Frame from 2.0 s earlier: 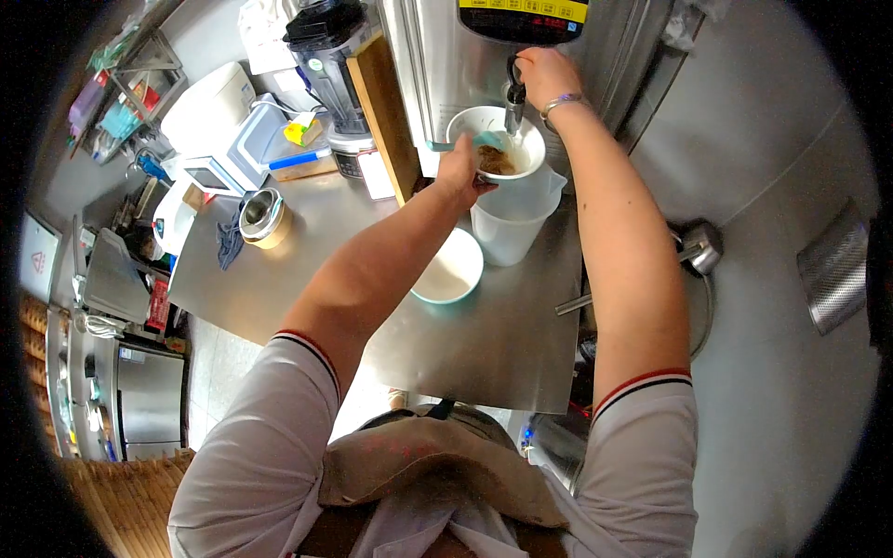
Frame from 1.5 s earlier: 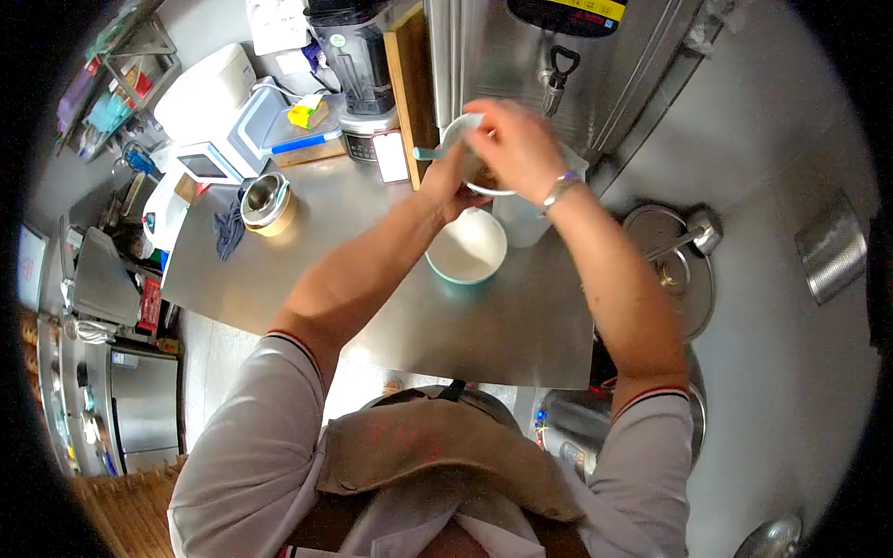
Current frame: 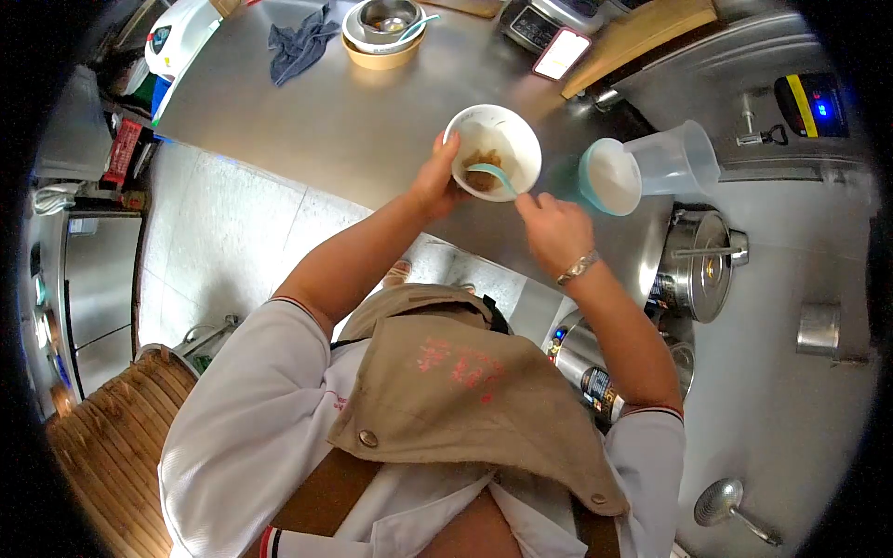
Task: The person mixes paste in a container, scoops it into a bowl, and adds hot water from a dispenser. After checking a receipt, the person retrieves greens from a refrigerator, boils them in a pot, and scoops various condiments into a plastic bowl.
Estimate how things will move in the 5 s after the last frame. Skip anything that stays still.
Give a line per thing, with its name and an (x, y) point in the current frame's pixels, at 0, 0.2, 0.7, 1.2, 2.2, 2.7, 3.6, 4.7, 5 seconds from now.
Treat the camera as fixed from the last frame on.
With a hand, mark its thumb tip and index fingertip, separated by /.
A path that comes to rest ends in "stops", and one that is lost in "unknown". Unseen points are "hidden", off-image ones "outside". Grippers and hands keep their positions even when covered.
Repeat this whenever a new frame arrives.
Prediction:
small teal and white bowl of brown paste: (493, 152) (484, 148) (481, 149) (471, 138) (462, 143) (458, 143) (461, 141) (445, 127) (448, 127)
teal plastic soup spoon: (495, 174) (493, 169) (482, 167) (492, 156) (459, 161) (467, 161) (466, 147) (446, 142) (439, 133)
left hand: (453, 135)/(464, 133) (444, 135)/(454, 132) (438, 132)/(451, 128) (428, 124)/(440, 120) (423, 131)/(434, 128) (420, 133)/(434, 129) (421, 129)/(432, 128) (411, 119)/(422, 117) (413, 118)/(424, 118)
right hand: (536, 212)/(533, 204) (536, 217)/(531, 206) (523, 211)/(519, 203) (524, 206)/(522, 198) (492, 208)/(490, 199) (496, 205)/(496, 198) (494, 192)/(493, 184) (473, 177)/(472, 170) (465, 170)/(464, 164)

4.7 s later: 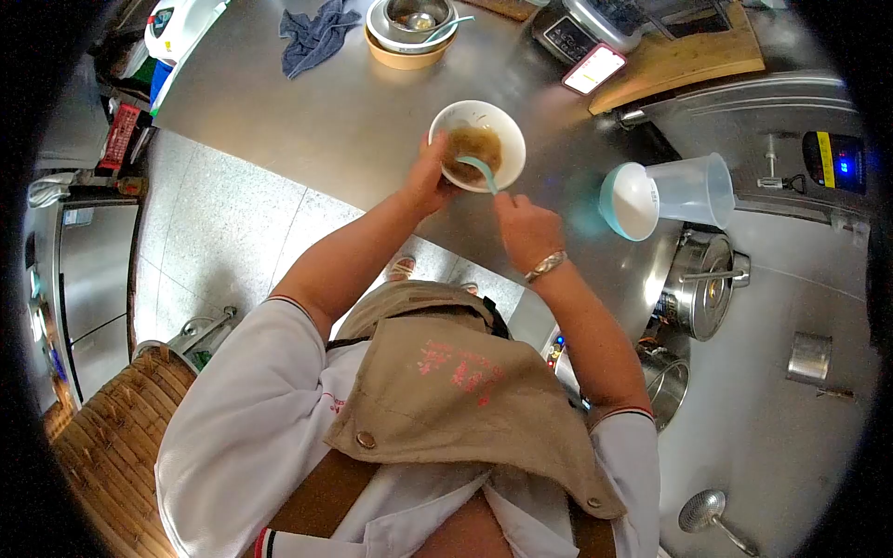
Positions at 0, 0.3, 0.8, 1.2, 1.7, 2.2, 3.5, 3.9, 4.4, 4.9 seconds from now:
small teal and white bowl of brown paste: (477, 145) (480, 145) (466, 139) (466, 142) (463, 146) (452, 133) hidden hidden hidden hidden
teal plastic soup spoon: (483, 167) (476, 157) (485, 163) (486, 147) (481, 146) (503, 173) hidden hidden hidden hidden
left hand: (443, 135)/(452, 130) (444, 134)/(454, 131) (433, 128)/(441, 127) (432, 132)/(438, 130) (435, 135)/(436, 132) (426, 132)/(438, 138) (463, 538)/(461, 534) outside unknown
right hand: (508, 209)/(507, 201) (500, 200)/(500, 192) (505, 204)/(503, 199) (499, 189)/(499, 183) (492, 184)/(492, 180) (513, 225)/(515, 214) (404, 548)/(402, 542) outside outside outside

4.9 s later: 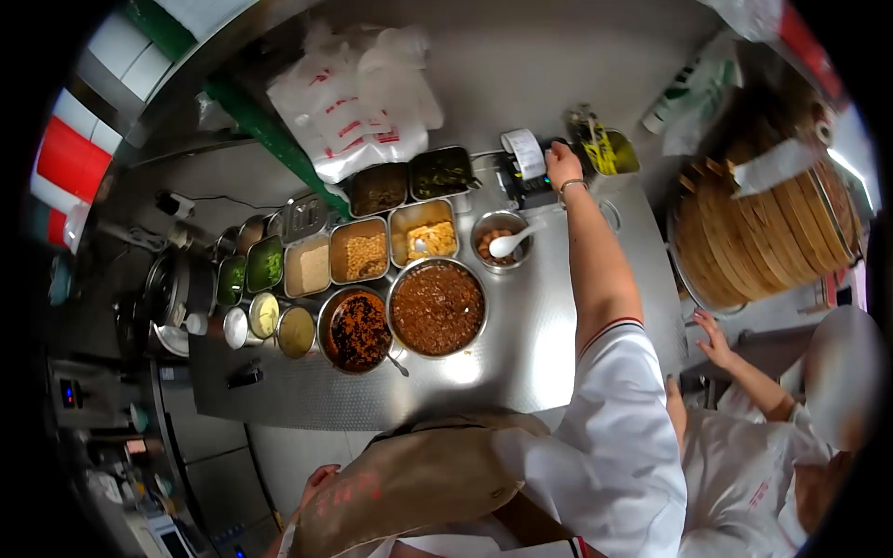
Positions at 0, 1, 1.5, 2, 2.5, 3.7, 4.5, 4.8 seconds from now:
white paper receipt: (523, 152) (514, 246) (541, 355) (561, 363) (568, 359) (569, 361) (578, 363) (580, 361)
right hand: (544, 152)/(552, 144) (524, 252)/(528, 228) (564, 338)/(567, 303) (591, 332)/(595, 298) (599, 328)/(603, 294) (598, 327)/(604, 297) (611, 328)/(614, 298) (615, 326)/(616, 295)

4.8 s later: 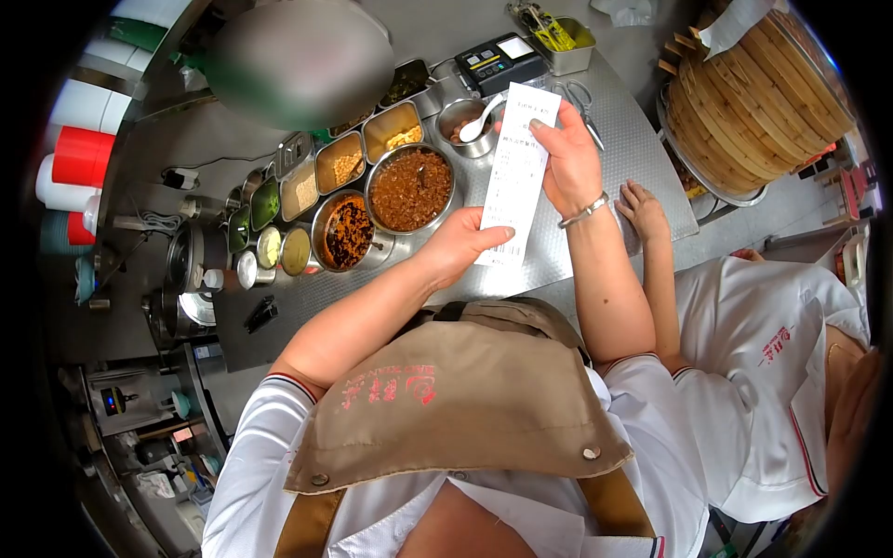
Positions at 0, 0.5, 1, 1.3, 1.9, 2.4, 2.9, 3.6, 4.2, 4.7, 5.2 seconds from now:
left hand: (511, 231)/(520, 226) (514, 230)/(522, 225) (514, 230)/(523, 225) (513, 230)/(522, 225) (513, 233)/(525, 235) (517, 242)/(529, 237) (514, 244)/(527, 241) (519, 241)/(532, 241) (516, 234)/(529, 235) stops

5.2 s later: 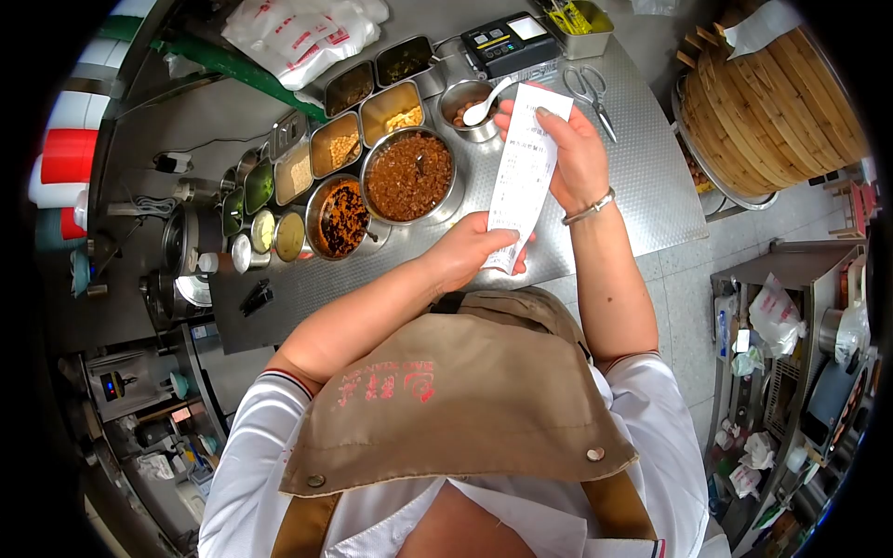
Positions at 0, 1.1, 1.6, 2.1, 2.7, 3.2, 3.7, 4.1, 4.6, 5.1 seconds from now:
left hand: (517, 236)/(531, 236) (514, 241)/(527, 241) (511, 244)/(524, 244) (512, 222)/(524, 239) (529, 221)/(535, 222) (426, 258)/(435, 259) (345, 315)/(353, 312) (323, 372)/(342, 378) (285, 431)/(298, 427) (232, 414)/(235, 415)
right hand: (541, 112)/(527, 90) (548, 104)/(519, 91) (541, 107)/(513, 95) (543, 110)/(516, 110) (538, 184)/(534, 177) (538, 198)/(531, 180) (518, 228)/(511, 212) (376, 343)/(373, 336) (289, 390)/(293, 387) (216, 389)/(217, 388)

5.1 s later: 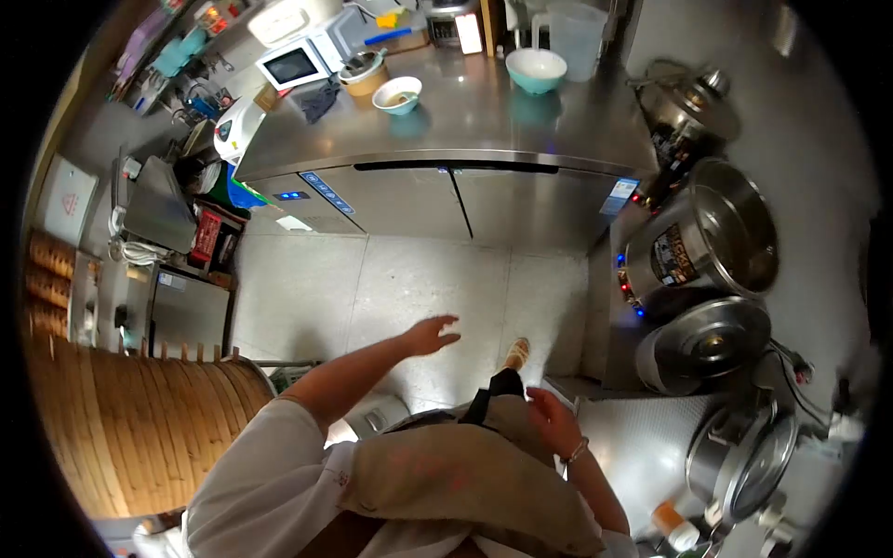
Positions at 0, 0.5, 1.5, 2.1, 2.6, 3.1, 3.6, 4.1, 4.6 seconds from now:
stainless steel refrigerator door: (537, 206) (548, 182) (593, 292) (599, 270) (601, 263) (588, 222) stops
clear plastic cover: hidden hidden (572, 214) (572, 214) (574, 207) (536, 241) (467, 293) (448, 299) (438, 228)
teal bowl of leafy greens: hidden hidden (573, 194) (573, 194) (573, 194) (569, 199) (566, 204) (561, 209) (494, 205)
left hand: (457, 339)/(454, 319) (480, 188)/(483, 166) (527, 214)/(526, 216) (553, 186)/(550, 188) (555, 187)/(555, 188) (514, 214)/(514, 214) (448, 269)/(445, 272) (412, 282)/(415, 290) (408, 202)/(414, 208)
right hand: (529, 415)/(529, 393) (532, 300)/(532, 298) (601, 354)/(623, 351) (604, 310)/(626, 316) (603, 305)/(623, 310) (570, 236)/(571, 230) (583, 203)/(581, 201) (563, 220)/(573, 226) (505, 236)/(524, 236)

